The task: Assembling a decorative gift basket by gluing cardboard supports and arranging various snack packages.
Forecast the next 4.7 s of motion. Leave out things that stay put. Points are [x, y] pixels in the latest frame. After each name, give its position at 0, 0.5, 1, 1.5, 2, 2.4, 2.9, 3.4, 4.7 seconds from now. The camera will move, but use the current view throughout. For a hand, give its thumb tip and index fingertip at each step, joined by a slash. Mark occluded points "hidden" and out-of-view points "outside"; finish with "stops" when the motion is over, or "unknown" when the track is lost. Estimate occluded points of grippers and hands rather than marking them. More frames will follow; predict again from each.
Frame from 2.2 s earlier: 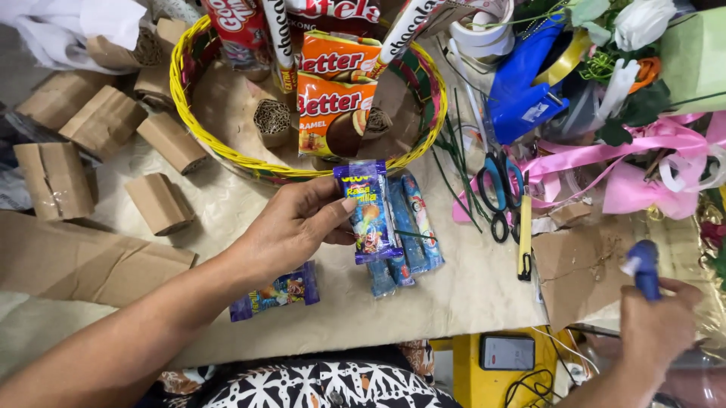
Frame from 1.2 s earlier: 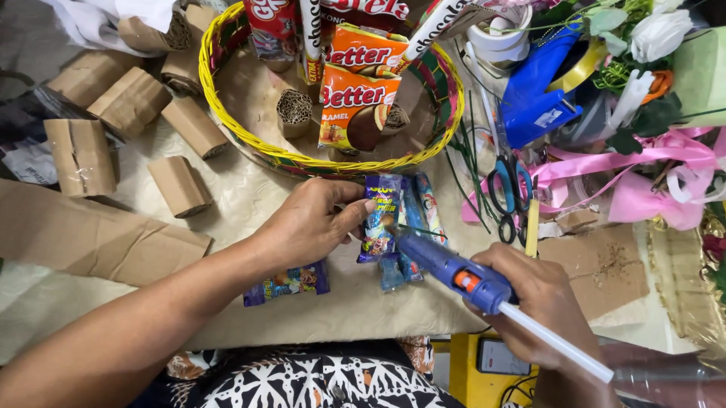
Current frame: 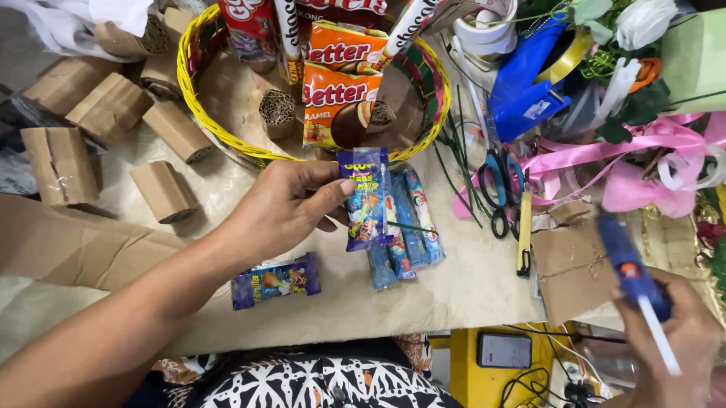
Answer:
purple vanilla snack packet: [365, 198] [340, 185] [337, 182] [314, 146] [320, 147] [276, 117] [210, 76] [177, 57] [221, 83]
blue hot glue gun: [631, 267] [604, 254] [606, 266] stops
thin green stick: [412, 228] [412, 228] [392, 226] [387, 206] [322, 187] [366, 187] [321, 87] [250, 95] [295, 107]
left hand: [354, 185]/[358, 204] [324, 170]/[332, 192] [320, 172]/[331, 175] [292, 143]/[306, 151] [295, 147]/[309, 154] [254, 115]/[268, 114] [191, 76]/[211, 76] [153, 54]/[167, 45] [149, 69]/[153, 16]
right hand: [616, 289]/[649, 271] [602, 276]/[607, 286] [405, 235]/[407, 222] [421, 231]/[409, 236] [371, 219]/[366, 224] [400, 203]/[394, 203] [319, 124]/[321, 122] [282, 133]/[291, 139] [323, 109]/[309, 115]

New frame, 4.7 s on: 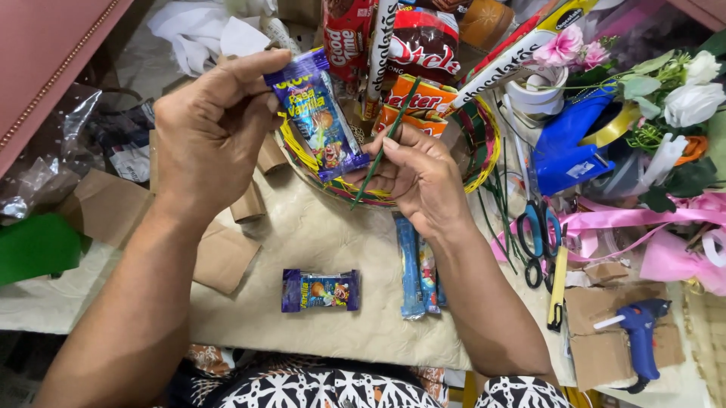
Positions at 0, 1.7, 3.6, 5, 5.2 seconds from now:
purple vanilla snack packet: [316, 114] hidden [348, 71] [363, 159] [362, 160]
thin green stick: [386, 142] [363, 144] [435, 129] [394, 186] [392, 186]
right hand: [387, 144]/[375, 148] [354, 157]/[355, 171] [426, 142]/[415, 153] [416, 210]/[413, 221] [412, 209]/[414, 222]

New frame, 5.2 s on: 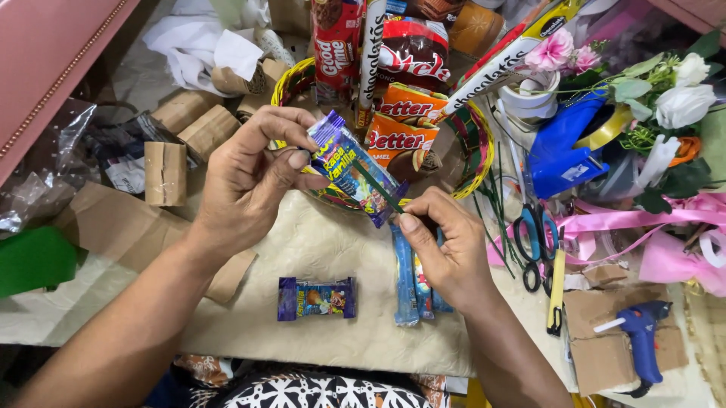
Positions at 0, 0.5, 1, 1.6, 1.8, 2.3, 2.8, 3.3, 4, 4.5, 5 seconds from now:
purple vanilla snack packet: [354, 168] [349, 167] [346, 168] [346, 160] [345, 160] [355, 162] [412, 213] [406, 217] [407, 218] [402, 213] [402, 207]
thin green stick: [385, 193] [381, 196] [377, 200] [380, 200] [375, 196] [393, 212] [414, 273] [406, 272] [405, 272] [401, 269] [393, 259]
left hand: [303, 156]/[310, 146] [300, 156]/[307, 148] [293, 150]/[298, 140] [349, 194]/[363, 175] [348, 190]/[358, 165] [376, 212]/[376, 186] [405, 258]/[420, 222] [399, 260]/[413, 227] [397, 262]/[408, 230] [394, 257]/[410, 218] [387, 245]/[406, 216]
right hand: [404, 216]/[407, 228] [395, 216]/[399, 228] [390, 219]/[390, 226] [390, 217]/[387, 220] [389, 212]/[379, 218] [443, 220]/[438, 190] [604, 145]/[598, 185] [604, 147]/[600, 151] [589, 165]/[587, 174] [589, 167]/[580, 187] [581, 193]/[569, 189]

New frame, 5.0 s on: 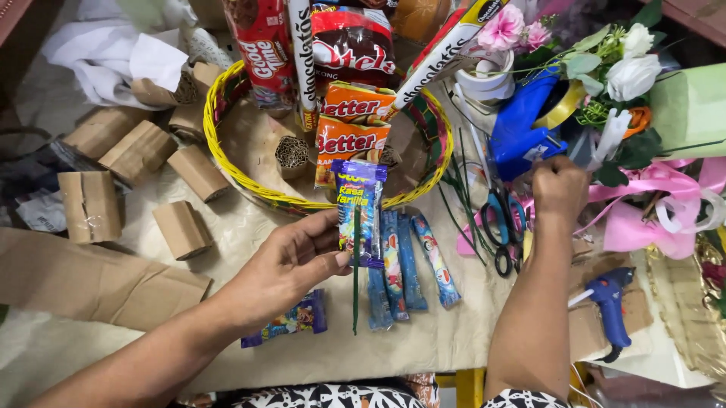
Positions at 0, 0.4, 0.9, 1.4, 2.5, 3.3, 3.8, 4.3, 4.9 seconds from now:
purple vanilla snack packet: [360, 213] [368, 218] [364, 217] [360, 219] [359, 245] [353, 241] [357, 246] [368, 230] [368, 232]
thin green stick: [356, 270] [349, 276] [335, 261] [331, 263] [323, 275] [323, 278] [326, 282] [337, 267] [331, 275]
left hand: [347, 257]/[366, 222] [350, 253]/[358, 203] [338, 243]/[362, 199] [340, 260]/[366, 204] [341, 270]/[374, 225] [342, 271]/[373, 222] [343, 276]/[367, 216] [346, 270]/[364, 216] [347, 270]/[370, 222]
right hand: [543, 172]/[532, 170] [488, 191]/[475, 191] [380, 247]/[368, 255] [381, 250]/[365, 257] [385, 229]/[370, 230] [367, 228]/[358, 219] [357, 220]/[349, 195] [467, 166]/[461, 137] [556, 127]/[561, 152]

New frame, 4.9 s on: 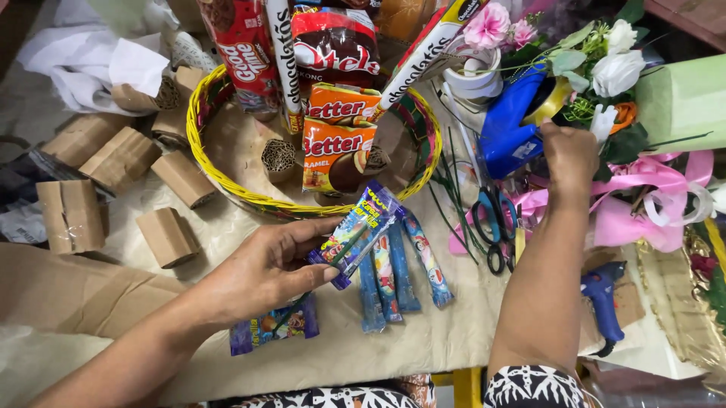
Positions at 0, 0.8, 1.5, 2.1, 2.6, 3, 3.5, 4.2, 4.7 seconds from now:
purple vanilla snack packet: [357, 233] [359, 237] [358, 234] [348, 220] [336, 225] [332, 234] [332, 237] [323, 247] [337, 234]
thin green stick: [321, 278] [322, 281] [323, 278] [315, 272] [304, 274] [300, 265] [291, 270] [290, 288] [291, 276]
left hand: [337, 272]/[359, 223] [338, 275]/[359, 225] [338, 275]/[360, 225] [326, 261]/[355, 215] [321, 256]/[343, 214] [317, 252]/[344, 209] [314, 251]/[346, 215] [327, 261]/[348, 223] [320, 239]/[344, 213]
right hand: [544, 123]/[549, 149] [547, 139]/[541, 147] [534, 144]/[524, 162] [530, 157]/[522, 169] [355, 257]/[349, 266] [353, 242]/[340, 249] [353, 241]/[331, 241] [323, 238]/[320, 214] [330, 251]/[315, 183]

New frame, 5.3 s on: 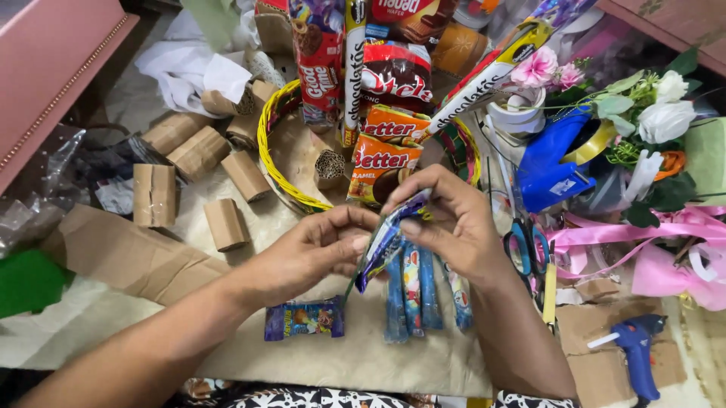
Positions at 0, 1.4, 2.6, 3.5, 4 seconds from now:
purple vanilla snack packet: [390, 236] [342, 165] [320, 103] [325, 103] [366, 121]
left hand: [369, 242]/[387, 226] [339, 208]/[362, 177] [332, 133]/[331, 113] [330, 144]/[327, 121] [344, 164]/[333, 127]
right hand: [404, 227]/[396, 196] [459, 210]/[443, 178] [328, 319]/[320, 317] stops

